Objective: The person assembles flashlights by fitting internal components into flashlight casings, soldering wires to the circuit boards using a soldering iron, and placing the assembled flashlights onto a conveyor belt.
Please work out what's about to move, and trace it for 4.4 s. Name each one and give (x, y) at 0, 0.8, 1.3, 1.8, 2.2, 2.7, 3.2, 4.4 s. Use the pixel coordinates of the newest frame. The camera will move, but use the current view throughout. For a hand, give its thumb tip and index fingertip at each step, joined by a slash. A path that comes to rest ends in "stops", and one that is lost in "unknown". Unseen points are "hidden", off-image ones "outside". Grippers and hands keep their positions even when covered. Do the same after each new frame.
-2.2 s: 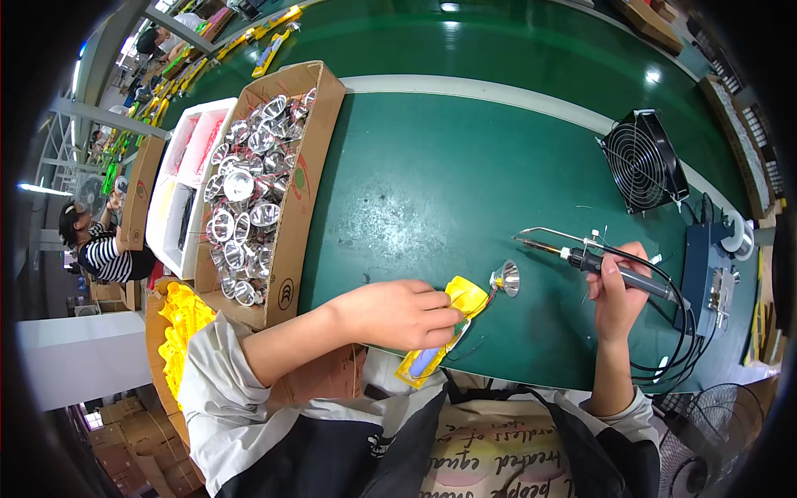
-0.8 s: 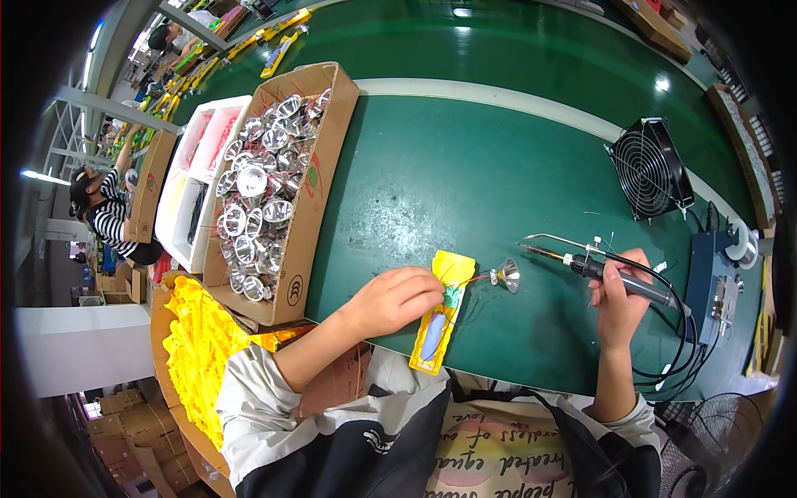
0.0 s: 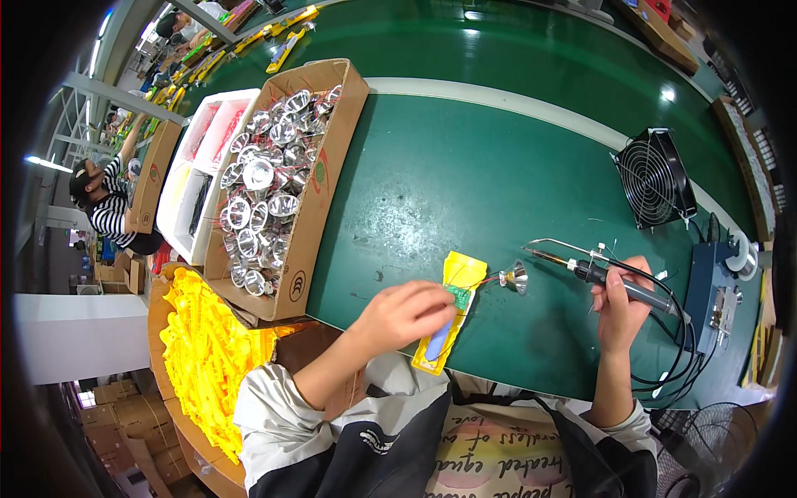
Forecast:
yellow flashlight casing with battery, circuit board and wired reflector: (451, 312) (451, 312) (451, 312) (451, 312) (450, 311) (429, 310) (428, 309) (417, 309)
gray and black soldering iron with solder feed tube: (600, 276) (599, 274) (599, 274) (607, 273) (614, 267) (622, 266) (622, 273) (543, 323)
left hand: (437, 305)/(443, 297) (433, 294)/(432, 284) (422, 297)/(423, 292) (410, 299)/(407, 291) (458, 334)/(437, 309) (421, 333)/(425, 315) (433, 335)/(434, 325) (441, 337)/(437, 330)
right hand: (612, 270)/(617, 272) (611, 268)/(615, 272) (611, 267)/(616, 271) (622, 270)/(625, 274) (628, 261)/(630, 265) (632, 264)/(639, 263) (640, 267)/(644, 270) (551, 317)/(562, 310)

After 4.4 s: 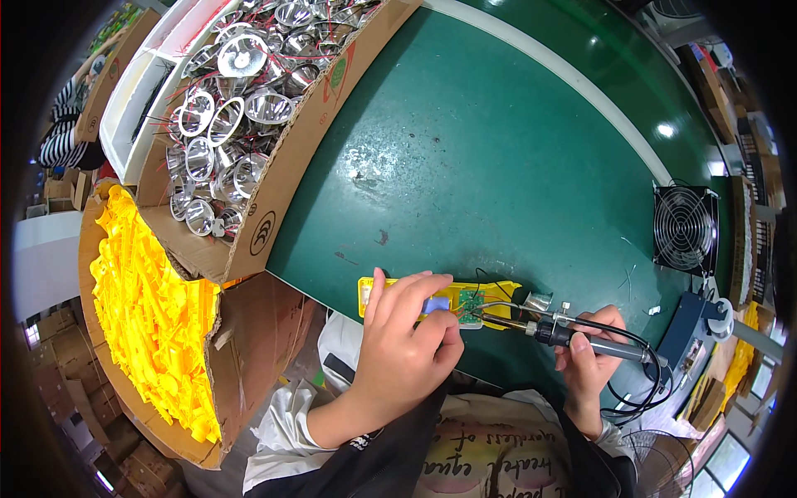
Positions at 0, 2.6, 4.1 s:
gray and black soldering iron with solder feed tube: (563, 336) (561, 340) (617, 308)
right hand: (576, 334)/(584, 327) (572, 339)/(583, 334) (631, 313)/(634, 313)

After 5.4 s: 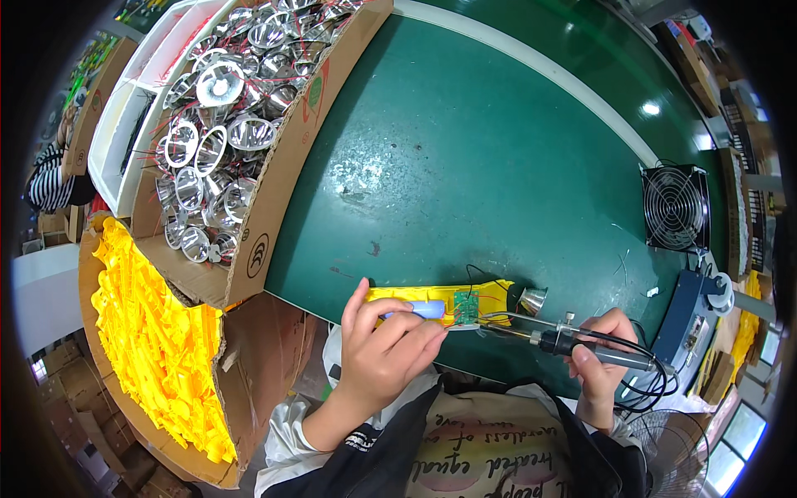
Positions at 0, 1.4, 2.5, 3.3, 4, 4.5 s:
gray and black soldering iron with solder feed tube: (568, 345) (562, 346) (560, 345) (587, 339) (602, 279) (602, 279)
left hand: (433, 336)/(433, 330) (435, 329)/(434, 331) (436, 332)/(435, 330) (434, 332)/(433, 330) (422, 330)/(425, 327) (423, 329)/(417, 330)
right hand: (577, 346)/(592, 340) (569, 347)/(584, 343) (566, 347)/(582, 341) (597, 341)/(608, 333) (622, 279)/(621, 277) (616, 277)/(619, 277)

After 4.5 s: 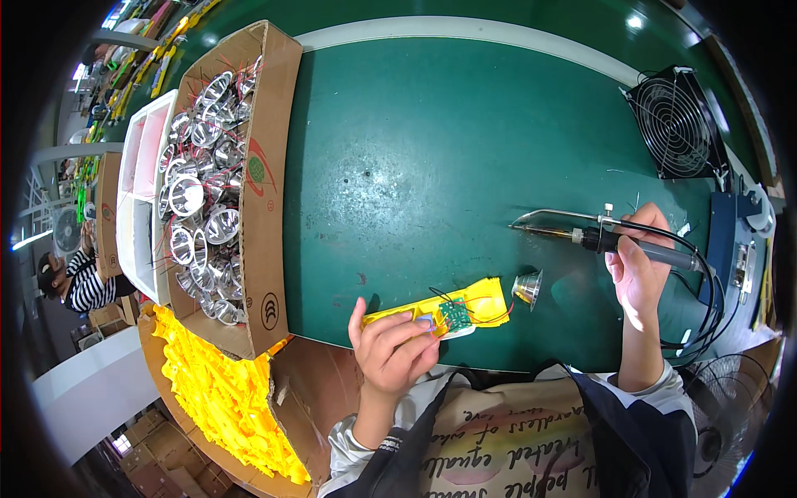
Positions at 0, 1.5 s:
gray and black soldering iron with solder feed tube: (608, 242) (618, 224)
right hand: (623, 235)/(628, 233) (634, 219)/(638, 221)

